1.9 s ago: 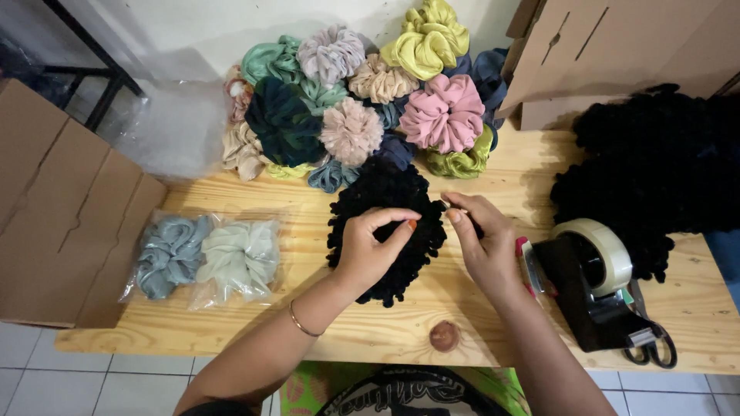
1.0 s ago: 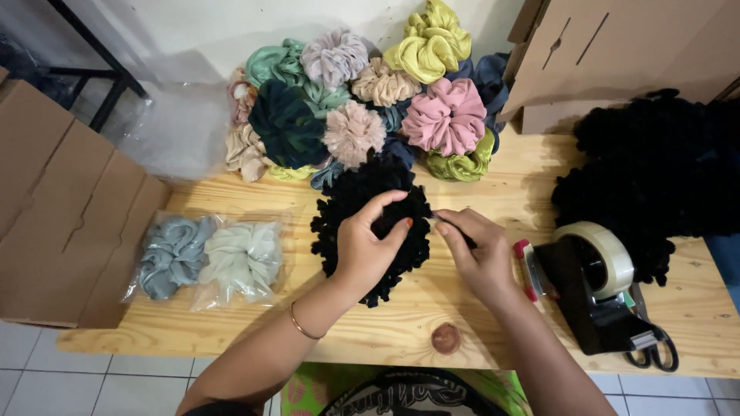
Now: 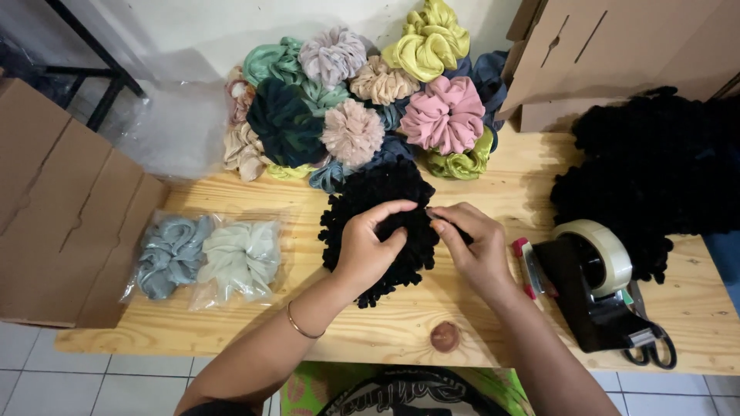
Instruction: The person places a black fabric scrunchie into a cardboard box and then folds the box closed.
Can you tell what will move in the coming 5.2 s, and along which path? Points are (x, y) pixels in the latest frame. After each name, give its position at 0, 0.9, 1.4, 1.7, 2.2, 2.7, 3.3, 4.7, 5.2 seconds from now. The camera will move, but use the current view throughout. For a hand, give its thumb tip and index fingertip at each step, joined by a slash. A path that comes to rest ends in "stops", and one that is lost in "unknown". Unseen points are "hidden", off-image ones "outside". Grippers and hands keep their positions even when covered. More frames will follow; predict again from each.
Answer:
black fluffy scrunchie: (378, 228) (381, 223) (379, 219) (378, 220) (378, 219) (381, 228) (375, 225) (379, 232) (372, 214)
left hand: (404, 233)/(417, 205) (406, 219)/(408, 201) (411, 225)/(420, 214) (408, 227)/(418, 215) (410, 226)/(418, 214) (395, 209)/(400, 198) (406, 226)/(404, 205) (397, 213)/(385, 197) (401, 221)/(405, 214)
right hand: (436, 219)/(428, 210) (449, 209)/(440, 198) (439, 216)/(430, 203) (450, 216)/(442, 214) (443, 218)/(434, 211) (430, 226)/(418, 217) (437, 222)/(427, 209) (438, 233)/(430, 219) (448, 223)/(440, 209)

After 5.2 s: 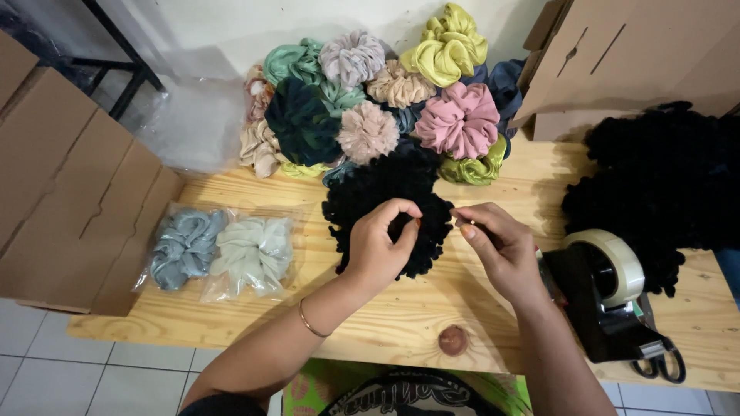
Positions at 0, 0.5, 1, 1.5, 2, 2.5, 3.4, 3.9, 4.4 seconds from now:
black fluffy scrunchie: (387, 214) (398, 230) (397, 229) (397, 229) (394, 221) (399, 231) (398, 227) (401, 225) (408, 227)
left hand: (416, 222)/(420, 215) (418, 233)/(426, 203) (421, 217)/(431, 205) (421, 225)/(429, 213) (431, 227)/(428, 208) (423, 238)/(430, 202) (428, 234)/(432, 220) (430, 246)/(444, 241) (433, 263)/(445, 253)
right hand: (463, 226)/(455, 212) (455, 227)/(449, 209) (455, 225)/(447, 219) (452, 232)/(442, 226) (463, 229)/(456, 212) (471, 217)/(460, 208) (459, 228)/(454, 224) (467, 219)/(459, 213) (453, 234)/(456, 215)

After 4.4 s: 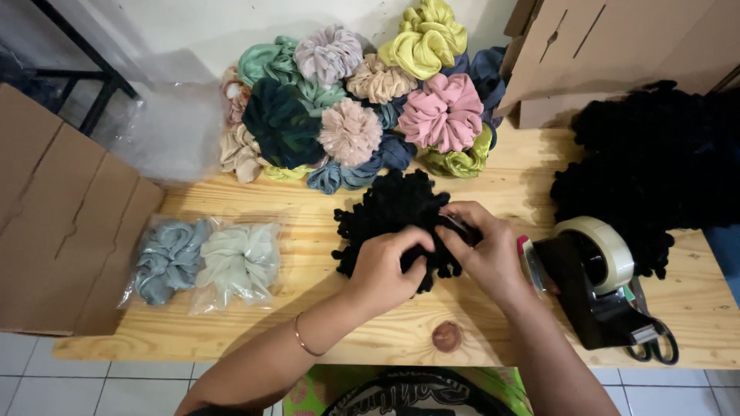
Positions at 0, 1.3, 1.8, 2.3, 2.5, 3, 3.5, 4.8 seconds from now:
black fluffy scrunchie: (394, 226) (386, 237) (387, 245) (379, 244) (381, 249) (380, 243) (376, 250) (373, 233)
black thread snips: (460, 228) (459, 229) (463, 232) (479, 209) (457, 213) (487, 207) (517, 201) (517, 201)
brown cardboard mailer box: (629, 46) (629, 46) (629, 46) (629, 46) (629, 46) (629, 46) (629, 46) (660, 5)
left hand: (421, 262)/(433, 251) (407, 247)/(416, 240) (369, 207)/(385, 198) (385, 211)/(393, 213) (388, 221)/(396, 221) (395, 228)/(403, 225) (394, 240)/(403, 231) (350, 227)/(374, 225)
right hand: (441, 231)/(443, 212) (441, 225)/(437, 209) (430, 235)/(436, 196) (460, 204)/(460, 181) (451, 209)/(448, 193) (501, 190)/(505, 180) (427, 256)/(423, 207) outside

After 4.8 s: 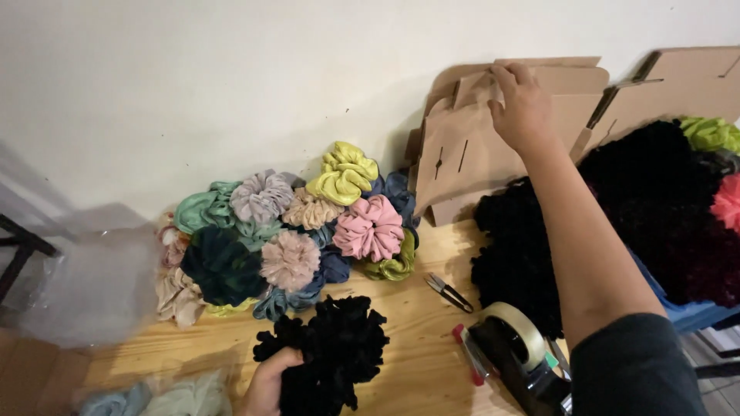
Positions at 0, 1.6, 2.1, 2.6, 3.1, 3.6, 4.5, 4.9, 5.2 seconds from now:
black fluffy scrunchie: (327, 352) (245, 382) outside (342, 376) (358, 407) (362, 401) (383, 405) (381, 395) (377, 403)
brown cardboard mailer box: (506, 139) (498, 206) outside (362, 411) (362, 411) (362, 411) (362, 411) (360, 413) (362, 407)
left hand: (304, 352)/(328, 342) (188, 405)/(205, 374) (222, 404)/(231, 375) (271, 398)/(277, 366) outside/(277, 400) outside/(346, 358) outside/(354, 386) outside/(350, 375) outside/(353, 376)
right hand: (493, 98)/(492, 68) (530, 154)/(505, 145) (326, 390)/(311, 376) outside/(381, 362) (402, 396)/(396, 347) outside/(372, 373) outside outside outside

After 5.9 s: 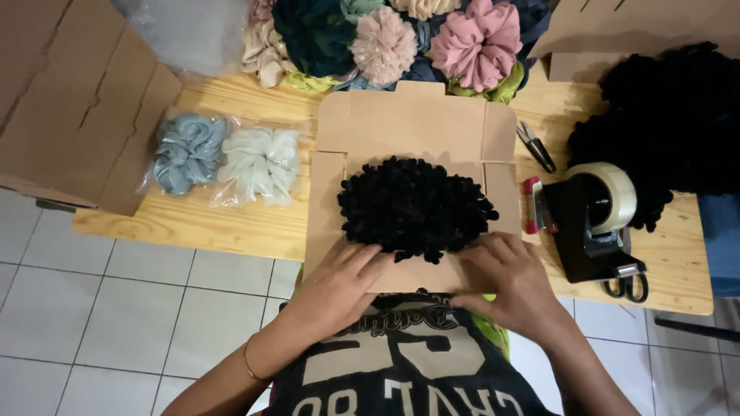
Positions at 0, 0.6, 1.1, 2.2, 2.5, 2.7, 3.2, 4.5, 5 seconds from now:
brown cardboard mailer box: (413, 202) (413, 203) (420, 199) (431, 199) (432, 199) (431, 195) (427, 194) (434, 184) (430, 189)
left hand: (375, 291)/(391, 258) (312, 281)/(317, 266) (337, 246)/(350, 252) (360, 284)/(378, 251) (358, 286)/(380, 255) (358, 285)/(381, 253) (362, 286)/(381, 249) (391, 257)/(397, 236) (387, 266)/(392, 242)
right hand: (449, 303)/(460, 256) (457, 294)/(456, 271) (458, 300)/(464, 264) (537, 288)/(530, 269) (519, 268)/(520, 257) (521, 268)/(501, 251) (462, 275)/(488, 276) (455, 284)/(446, 237) (437, 282)/(433, 235)

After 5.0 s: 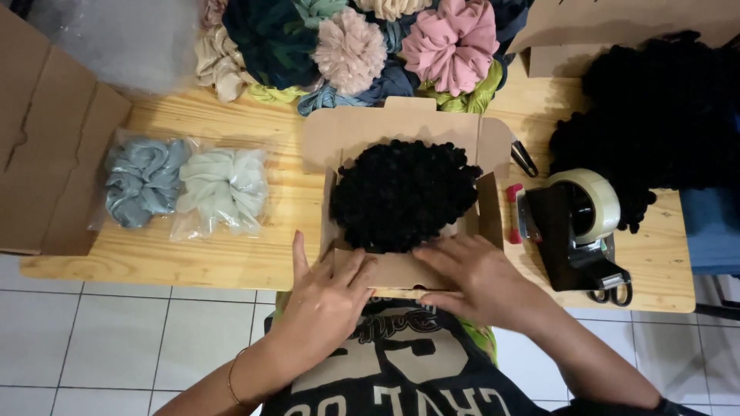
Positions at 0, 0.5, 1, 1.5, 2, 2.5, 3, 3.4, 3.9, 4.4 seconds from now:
black fluffy scrunchie: (404, 195) (404, 195) (404, 195) (404, 195) (381, 216) (394, 254) (402, 255) stops
brown cardboard mailer box: (408, 206) (408, 207) (408, 207) (409, 205) (408, 212) (399, 216) (401, 214) (401, 215) (400, 226) (405, 238)
left hand: (368, 290)/(371, 265) (352, 286)/(365, 275) (354, 285)/(374, 289) (336, 293)/(370, 281) (359, 291)/(347, 289) (393, 319)/(411, 220) (395, 313)/(390, 232) (350, 235)/(317, 181) (324, 232)/(342, 231) (336, 237)/(307, 206)
right hand: (421, 304)/(414, 252) (419, 295)/(398, 258) (426, 279)/(425, 289) (409, 306)/(407, 279) (395, 242)/(385, 178) (405, 280)/(394, 229) (431, 312)/(421, 236) (472, 211)/(475, 180) (477, 211)/(466, 205) (476, 219)/(538, 175)

